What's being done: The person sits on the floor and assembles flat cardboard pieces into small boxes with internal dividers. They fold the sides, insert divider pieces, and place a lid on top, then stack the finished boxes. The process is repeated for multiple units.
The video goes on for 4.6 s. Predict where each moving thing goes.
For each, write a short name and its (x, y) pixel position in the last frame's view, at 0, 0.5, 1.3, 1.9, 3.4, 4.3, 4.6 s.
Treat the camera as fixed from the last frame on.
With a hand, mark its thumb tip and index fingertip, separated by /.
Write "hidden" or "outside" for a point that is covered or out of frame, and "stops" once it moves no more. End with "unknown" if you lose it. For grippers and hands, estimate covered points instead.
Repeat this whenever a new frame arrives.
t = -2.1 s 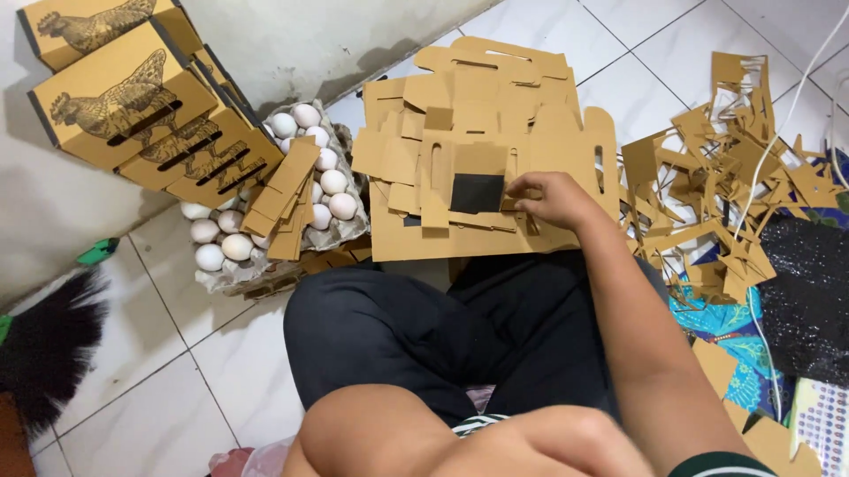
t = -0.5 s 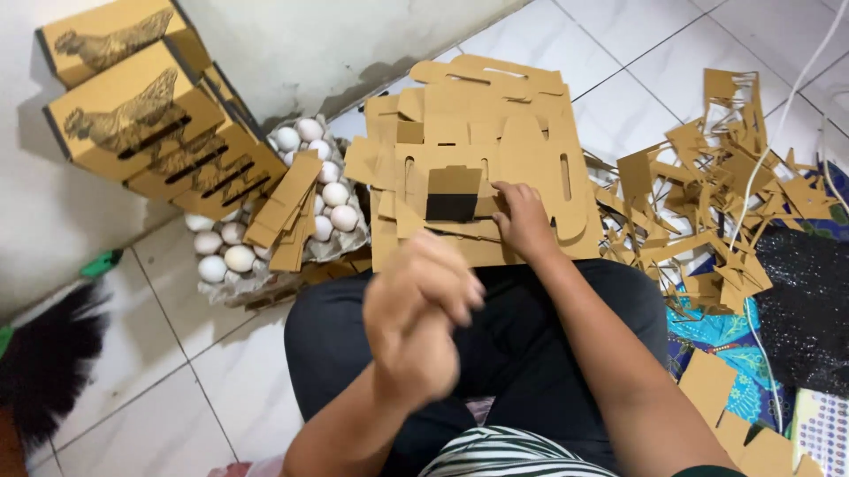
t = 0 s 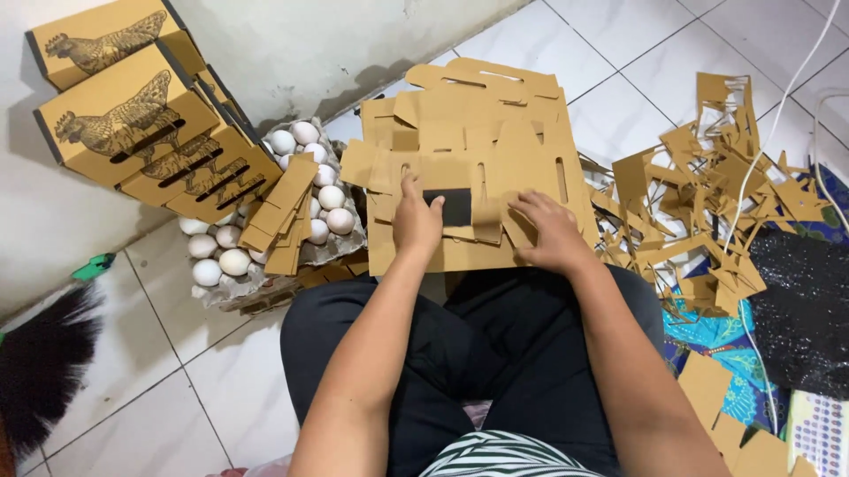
flat die-cut brown cardboard box blank: (482, 184) (473, 179) (467, 169) (464, 170) (450, 160) stops
left hand: (439, 199)/(413, 178) (421, 215)/(407, 175) (490, 239)/(490, 211) (494, 248)/(489, 210) (472, 239)/(489, 211) (480, 248)/(493, 221) (479, 249)/(492, 221)
right hand: (519, 255)/(512, 205) (512, 217)/(518, 205) (489, 225)/(485, 199) (508, 215)/(514, 187) (506, 225)/(510, 215) (519, 239)/(497, 207) (518, 238)/(502, 197)

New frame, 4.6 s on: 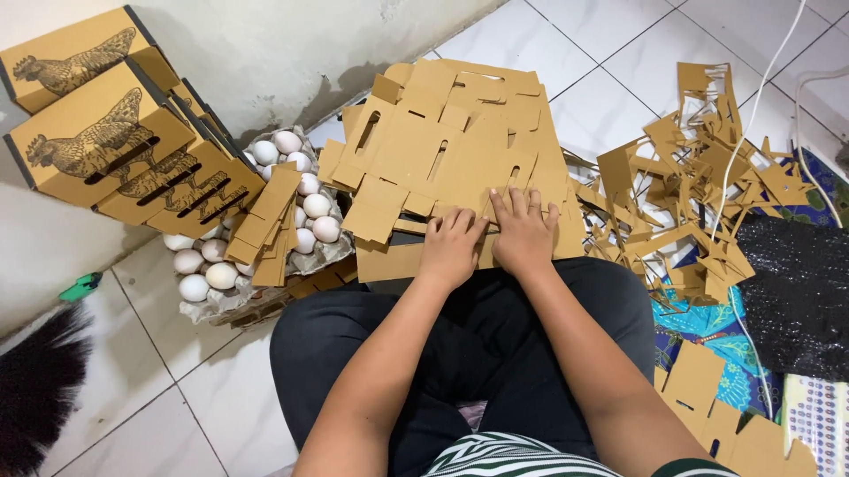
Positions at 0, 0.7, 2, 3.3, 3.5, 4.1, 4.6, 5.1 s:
flat die-cut brown cardboard box blank: (438, 162) (445, 159) (447, 157) (469, 161) (471, 163) (471, 166) (467, 163) (464, 160)
left hand: (473, 249)/(485, 221) (455, 213)/(433, 216) (481, 250)/(477, 213) (462, 243)/(477, 222) (485, 251)/(474, 220) (455, 246)/(462, 236) (453, 245)/(461, 214) (457, 246)/(457, 212)
right hand: (512, 237)/(494, 196) (479, 238)/(492, 236) (503, 242)/(497, 220) (513, 211)/(536, 201) (516, 217)/(540, 203) (494, 233)/(489, 210) (481, 243)/(464, 211) (507, 227)/(507, 192)

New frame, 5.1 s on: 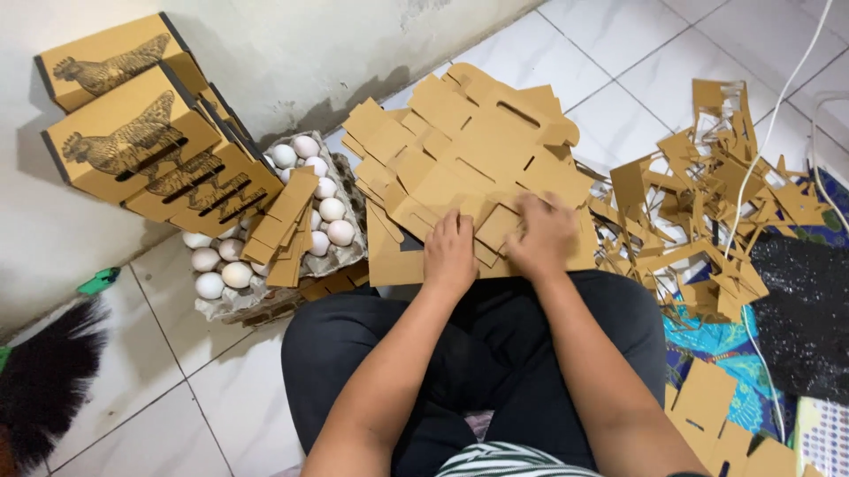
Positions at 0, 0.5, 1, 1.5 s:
flat die-cut brown cardboard box blank: (475, 170) (467, 161) (457, 163) (462, 171)
left hand: (465, 254)/(466, 221) (443, 224)/(451, 209) (415, 221)/(417, 205) (439, 217)/(443, 198)
right hand: (515, 237)/(516, 203) (569, 206)/(583, 185) (540, 233)/(535, 219) (513, 240)/(507, 236)

